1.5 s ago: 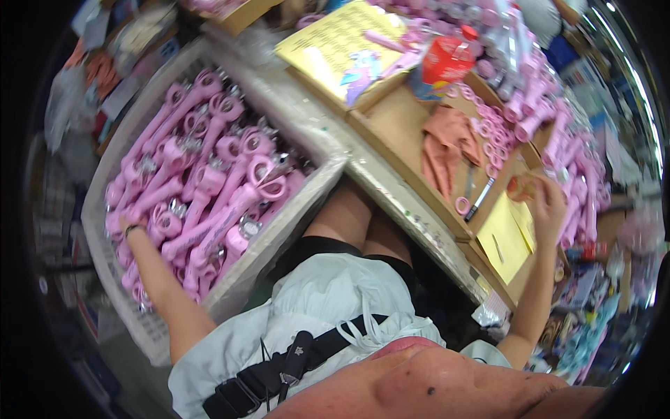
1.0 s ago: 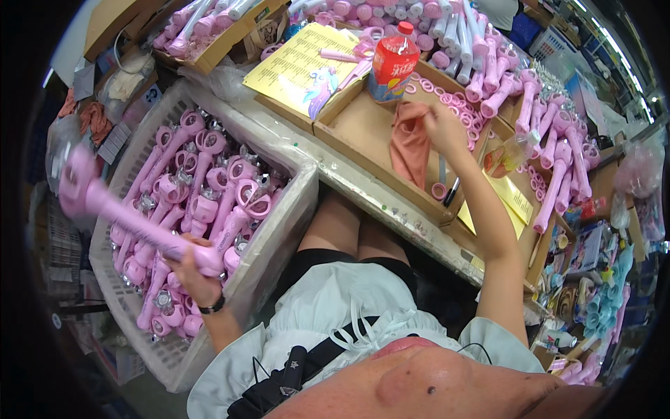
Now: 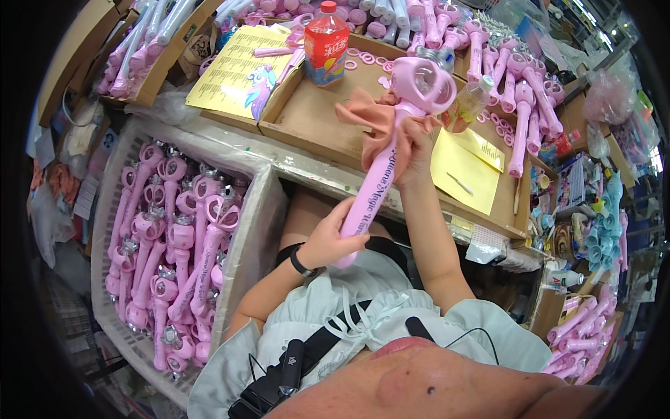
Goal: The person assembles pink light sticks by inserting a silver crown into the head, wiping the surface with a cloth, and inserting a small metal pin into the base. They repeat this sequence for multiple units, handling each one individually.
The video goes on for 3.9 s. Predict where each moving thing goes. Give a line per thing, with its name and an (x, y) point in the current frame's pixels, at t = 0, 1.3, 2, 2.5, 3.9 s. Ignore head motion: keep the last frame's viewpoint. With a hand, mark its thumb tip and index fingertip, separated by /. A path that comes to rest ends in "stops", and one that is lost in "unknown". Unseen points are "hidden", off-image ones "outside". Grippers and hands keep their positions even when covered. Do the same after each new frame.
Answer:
pink light stick with silver crown: (385, 162) (295, 199) (271, 193) (278, 193) (337, 204)
salmon orange cloth: (377, 124) (331, 187) (375, 221) (362, 261) (372, 145)
left hand: (360, 237)/(363, 202) (266, 199)/(277, 162) (205, 179)/(242, 156) (203, 178)/(244, 145) (360, 217)/(321, 172)
right hand: (401, 120)/(393, 104) (321, 222)/(322, 193) (355, 238)/(358, 213) (357, 222)/(339, 241) (365, 145)/(342, 132)

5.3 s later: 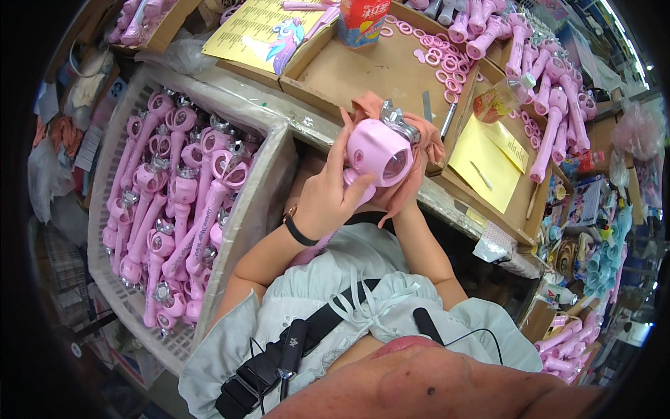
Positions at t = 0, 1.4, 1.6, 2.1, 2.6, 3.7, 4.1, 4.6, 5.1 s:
pink light stick with silver crown: (356, 186) (311, 180) (293, 177) (324, 177) (343, 184) (345, 190) (345, 191) (351, 196) (351, 196)
salmon orange cloth: (417, 141) (377, 140) (374, 94) (371, 84) stops
small scraper knife: hidden (480, 218) (480, 218) (469, 214) (449, 203) (426, 152) (412, 157) (394, 174) (402, 171)
left hand: (377, 188)/(345, 130) (288, 166)/(335, 145) (260, 150)/(318, 151) (310, 137)/(359, 147) (332, 147)/(375, 160) (338, 149)/(378, 159) (339, 148)/(378, 161) (354, 153)/(380, 167) (355, 153)/(380, 163)
right hand: (392, 141)/(381, 125) (368, 140)/(367, 129) (393, 88)/(403, 69) (465, 220)/(473, 212) (445, 203)/(453, 196) (408, 154)/(421, 149) (412, 154)/(422, 150) (392, 184)/(396, 176) (395, 181)/(399, 174)

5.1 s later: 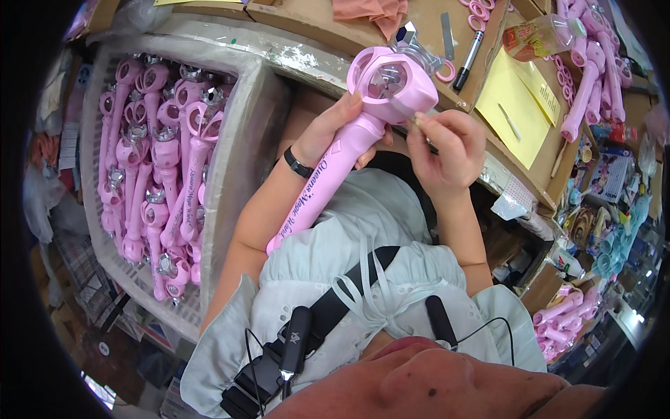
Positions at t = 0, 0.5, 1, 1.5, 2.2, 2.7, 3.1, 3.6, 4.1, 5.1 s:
pink light stick with silver crown: (349, 147) (348, 148) (350, 142) (352, 138) (352, 138) (353, 138) (352, 139) (338, 135) (351, 147) (352, 136)
small scraper knife: (417, 117) (399, 125) (448, 80) (432, 80) (436, 85) (434, 80) (434, 78) (459, 116) (472, 107) (426, 121)
left hand: (352, 92)/(387, 102) (353, 94)/(386, 100) (346, 98)/(384, 100) (345, 101)/(382, 107) (346, 101)/(383, 107) (347, 102)/(383, 108) (346, 103)/(382, 107) (375, 125)/(334, 54) (353, 116)/(369, 80) (387, 125)/(370, 70)
right hand: (407, 127)/(413, 122) (412, 121)/(422, 119) (444, 89)/(449, 78) (430, 90)/(435, 83) (431, 90)/(437, 84) (431, 89)/(437, 83) (434, 89)/(439, 83) (463, 122)/(466, 105) (488, 121)/(482, 96) (427, 112)/(440, 106)

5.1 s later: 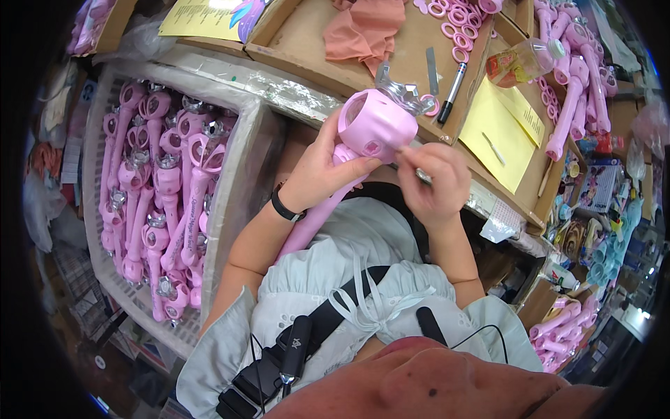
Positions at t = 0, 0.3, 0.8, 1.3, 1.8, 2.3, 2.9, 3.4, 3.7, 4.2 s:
pink light stick with silver crown: (343, 173) (345, 170) (341, 173) (340, 175) (345, 184) (330, 207) (246, 160) (249, 173) (261, 168) (269, 167)
small scraper knife: (408, 159) (428, 147) (462, 152) (461, 183) stops
left hand: (375, 163)/(359, 110) (373, 162)/(357, 110) (364, 156)/(355, 112) (338, 147)/(351, 118) (365, 200)/(336, 117) (293, 221)/(358, 130) (218, 162)/(230, 114) (170, 155)/(203, 118) (190, 146)/(217, 118) (202, 145)/(230, 118)
right hand: (411, 149)/(421, 145) (412, 149)/(425, 145) (444, 143)/(456, 140) (459, 187)/(464, 183) (446, 133)/(424, 98) (415, 181)/(421, 128) (520, 116)/(524, 102) (521, 114)/(528, 104) stops

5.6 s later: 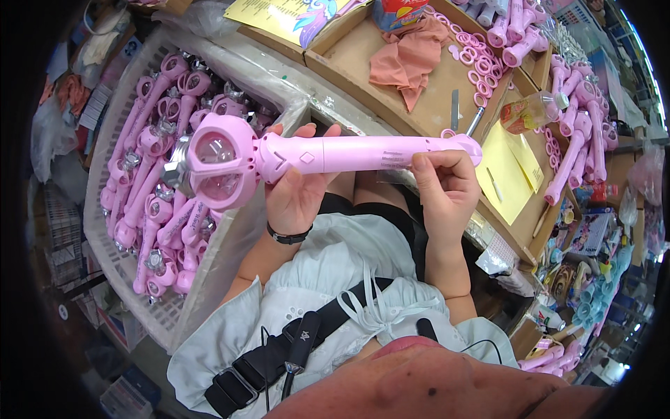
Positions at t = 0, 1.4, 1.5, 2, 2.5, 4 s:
pink light stick with silver crown: (325, 156) (321, 162) (321, 161) (324, 160) (324, 162) (387, 75)
clear printed label sticker: (396, 164) (391, 168) (391, 167) (391, 166) (390, 167) (390, 132)
left hand: (294, 170)/(278, 122) (300, 186)/(277, 123) (301, 185)/(277, 122) (302, 184)/(281, 122) (306, 187)/(280, 126) (374, 91)/(345, 54)
right hand: (419, 160)/(427, 159) (409, 167)/(420, 165) (409, 166)/(420, 165) (407, 164)/(418, 165) (401, 167)/(418, 165) (364, 188)/(381, 161)

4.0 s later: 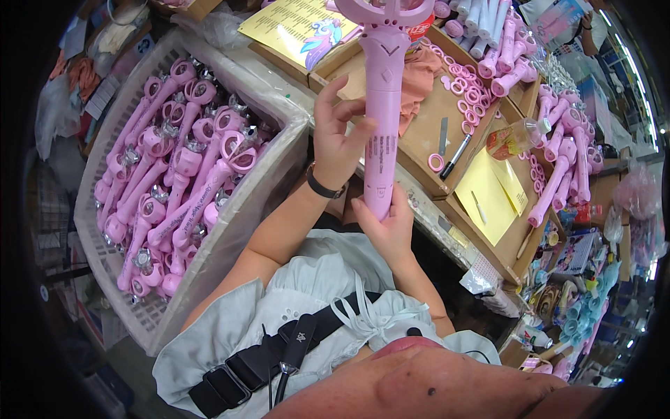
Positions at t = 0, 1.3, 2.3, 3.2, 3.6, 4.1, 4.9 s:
pink light stick with silver crown: (383, 100) (361, 132) (566, 91) hidden hidden hidden hidden
salmon orange cloth: (418, 82) (418, 82) (418, 82) (418, 82) (418, 82) (400, 86) (397, 118)
clear printed label sticker: (382, 152) (363, 187) hidden hidden hidden hidden hidden
pink light stick with silver crown: hidden (139, 189) hidden (137, 203) (141, 202) (129, 188) (419, 155)
left hand: (371, 113)/(347, 78) (367, 133)/(374, 128) (315, 183)/(320, 178) (125, 220)/(127, 217) (126, 199)/(134, 199) (107, 198)/(112, 192) (385, 187)/(379, 134)
right hand: (355, 204)/(372, 179) (346, 231)/(363, 208) (567, 111)/(564, 113) (542, 110)/(544, 109) (565, 186)/(564, 185) (404, 108)/(408, 93) (422, 123)/(425, 115)

